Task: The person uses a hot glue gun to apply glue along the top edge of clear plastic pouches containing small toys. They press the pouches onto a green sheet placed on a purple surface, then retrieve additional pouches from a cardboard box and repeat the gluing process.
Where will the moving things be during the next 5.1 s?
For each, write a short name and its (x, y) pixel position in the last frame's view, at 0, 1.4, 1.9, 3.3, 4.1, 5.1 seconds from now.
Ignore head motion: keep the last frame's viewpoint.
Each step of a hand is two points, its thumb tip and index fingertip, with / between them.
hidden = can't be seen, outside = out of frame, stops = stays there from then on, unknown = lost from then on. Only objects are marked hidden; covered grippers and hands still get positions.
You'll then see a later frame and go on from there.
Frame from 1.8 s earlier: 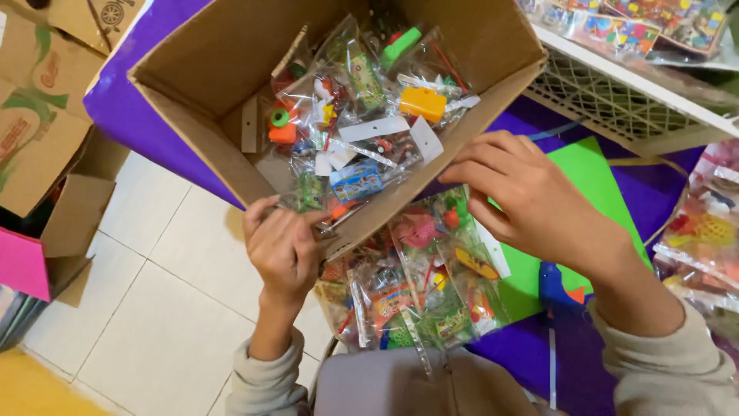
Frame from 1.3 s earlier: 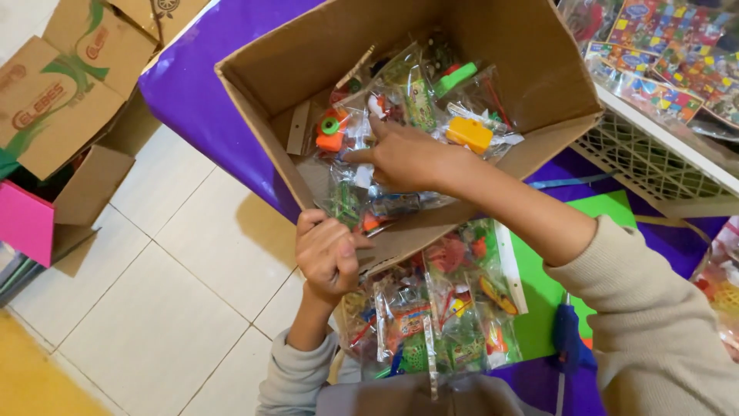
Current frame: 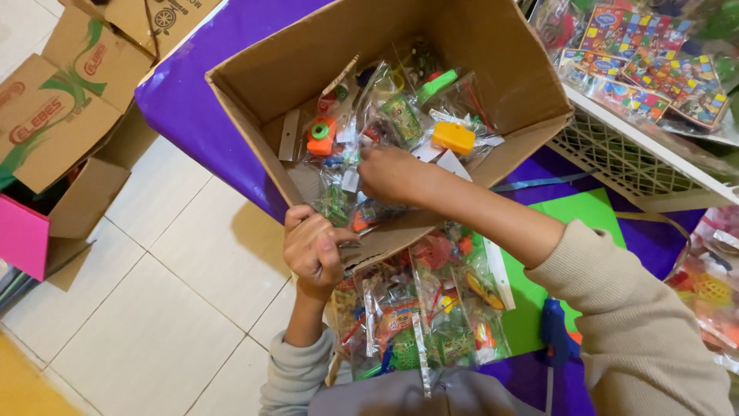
blue hot glue gun: (555, 332) (555, 332) (555, 332) (555, 332) (669, 334) (610, 347)
clear pouch with yellow-white toy and red stick: hidden (541, 321) (549, 305) (544, 285) (538, 293) (521, 298)
left hand: (325, 242)/(357, 245) (531, 331)/(526, 241) (547, 259)/(545, 259) (541, 254)/(541, 256) (538, 258)/(544, 258) (524, 268)/(532, 264)
right hand: (366, 187)/(370, 181) (576, 320)/(563, 277) (595, 344)/(595, 346) (605, 369)/(606, 330) (665, 378)/(647, 329) (605, 364)/(605, 356)

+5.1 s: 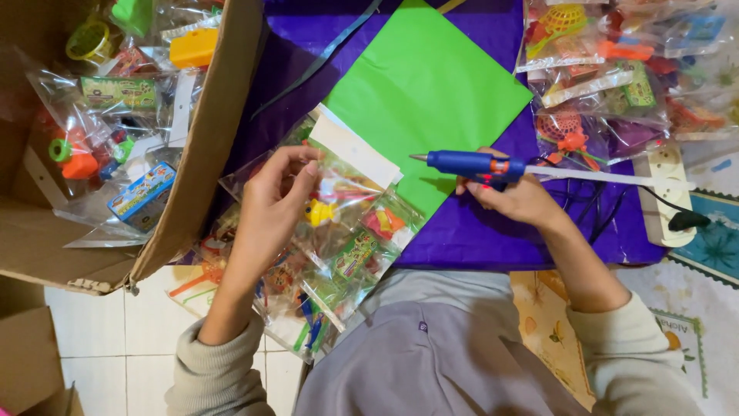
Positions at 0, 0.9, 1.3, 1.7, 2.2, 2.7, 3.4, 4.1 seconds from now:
blue hot glue gun: (476, 168) (449, 188) (444, 184) (441, 182) (438, 186) stops
left hand: (312, 168)/(321, 157) (318, 175)/(321, 163) (317, 175)/(321, 163) (307, 164)/(302, 140) (312, 166)/(308, 143) stops
right hand: (463, 188)/(461, 181) (445, 203)/(451, 196) (442, 200)/(448, 191) (439, 198)/(445, 188) (437, 200)/(444, 188) (438, 203)/(444, 190) (435, 201)/(447, 194) (440, 203)/(452, 196)

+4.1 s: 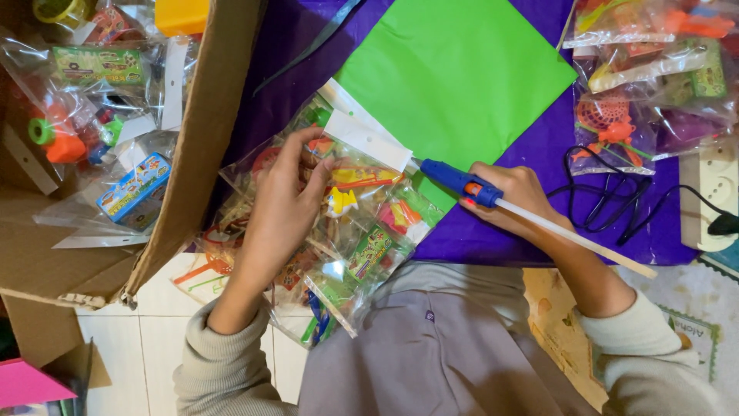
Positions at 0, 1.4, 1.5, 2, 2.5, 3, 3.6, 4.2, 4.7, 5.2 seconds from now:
blue hot glue gun: (461, 185) (462, 184) (462, 184) (461, 186) (462, 187) (501, 153) (473, 151) (466, 155) (455, 154) (441, 157)
clear pouch with yellow-white toy and red stick: (348, 187) (346, 192) (346, 193) (346, 194) (346, 198) (362, 205) (392, 216) (398, 216) (396, 213) (394, 211)
left hand: (326, 166)/(323, 136) (329, 171)/(326, 136) (328, 171)/(325, 136) (327, 170)/(321, 138) (323, 173)/(320, 141) (350, 178)/(352, 141) (389, 189)/(410, 163) (395, 197)/(403, 170) (385, 195)/(389, 172) (379, 200)/(381, 171)
right hand: (462, 197)/(477, 191) (464, 197)/(486, 195) (464, 197)/(486, 195) (463, 200)/(488, 197) (467, 204)/(489, 196) (480, 172)/(484, 177) (434, 180)/(441, 175) (438, 185)/(444, 167) (434, 178)/(441, 169) (432, 186)/(441, 171)

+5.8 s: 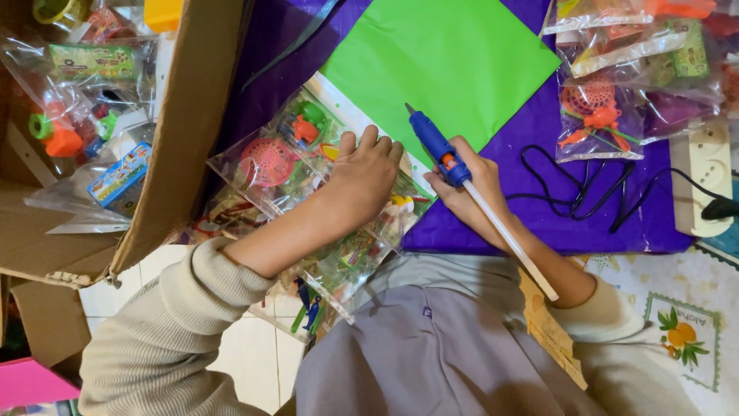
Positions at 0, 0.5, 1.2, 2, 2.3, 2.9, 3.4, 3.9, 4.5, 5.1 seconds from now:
blue hot glue gun: (439, 149) (439, 148) (442, 148) (463, 143) (452, 146) (451, 137) (449, 133) stops
right hand: (430, 180)/(439, 161) (432, 180)/(441, 160) (436, 180)/(443, 162) (447, 161)/(452, 156) (433, 165)/(439, 160) (433, 158)/(432, 147) (429, 156)/(424, 149) (430, 155)/(426, 147) (431, 155)/(427, 142) (428, 153)/(428, 148)

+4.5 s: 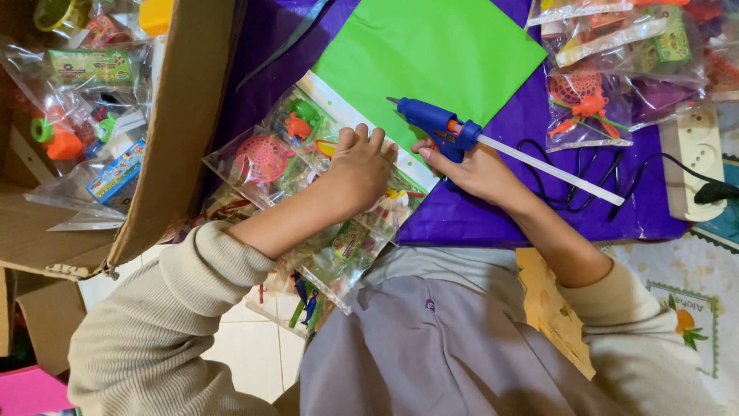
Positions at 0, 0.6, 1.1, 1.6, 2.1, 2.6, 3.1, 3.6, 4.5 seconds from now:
blue hot glue gun: (438, 127) (438, 126) (438, 125) (437, 129) (441, 129) (475, 117) (482, 137) (519, 167) (455, 177)
clear pouch with yellow-white toy and red stick: (391, 199) (392, 198) (392, 198) (392, 201) (392, 202) (392, 199) (387, 194) (382, 181) (381, 170)
left hand: (376, 173)/(390, 152) (378, 173)/(392, 151) (380, 174)/(391, 153) (380, 171)/(386, 157) (390, 171)/(388, 164) (426, 185)/(395, 164) (414, 200)/(400, 156) (414, 169)/(395, 159) (409, 148)/(397, 153)
right hand: (422, 152)/(419, 140) (419, 150)/(420, 146) (420, 150)/(418, 142) (422, 155)/(418, 142) (422, 156)/(421, 146) (446, 139)/(448, 134) (453, 156)/(453, 152) (496, 176)/(486, 191) (448, 188)/(462, 191)

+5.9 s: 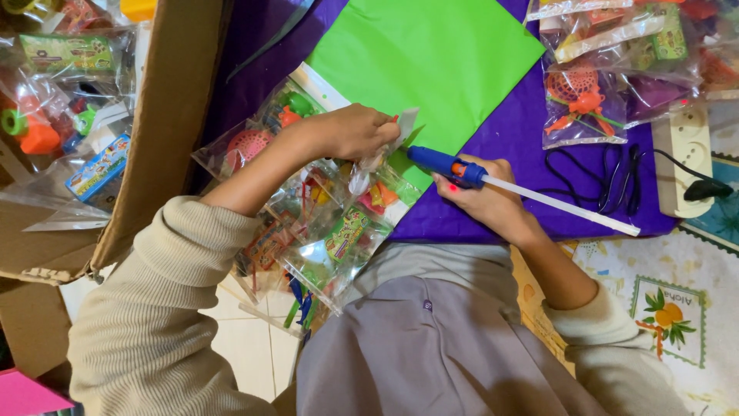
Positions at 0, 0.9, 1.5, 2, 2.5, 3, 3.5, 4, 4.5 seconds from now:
blue hot glue gun: (447, 168) (451, 168) (452, 168) (458, 175) (501, 145) (485, 146) (481, 142) (473, 133) (470, 137)
clear pouch with yellow-white toy and red stick: (375, 158) (375, 159) (377, 159) (377, 169) (388, 184) (387, 191) stops
left hand: (400, 134)/(392, 135) (403, 134)/(393, 133) (406, 137)/(395, 136) (408, 142)/(397, 144) (426, 177)/(403, 158) (425, 201)/(401, 155) (418, 206)/(401, 156) (416, 210)/(401, 153) (411, 208)/(398, 149)
right hand: (438, 177)/(459, 185) (442, 180)/(462, 187) (442, 180)/(469, 191) (453, 192)/(477, 192) (486, 165)/(494, 165) (472, 166)/(477, 163) (465, 158)/(467, 164) (445, 147)/(442, 138) (442, 150)/(436, 139)

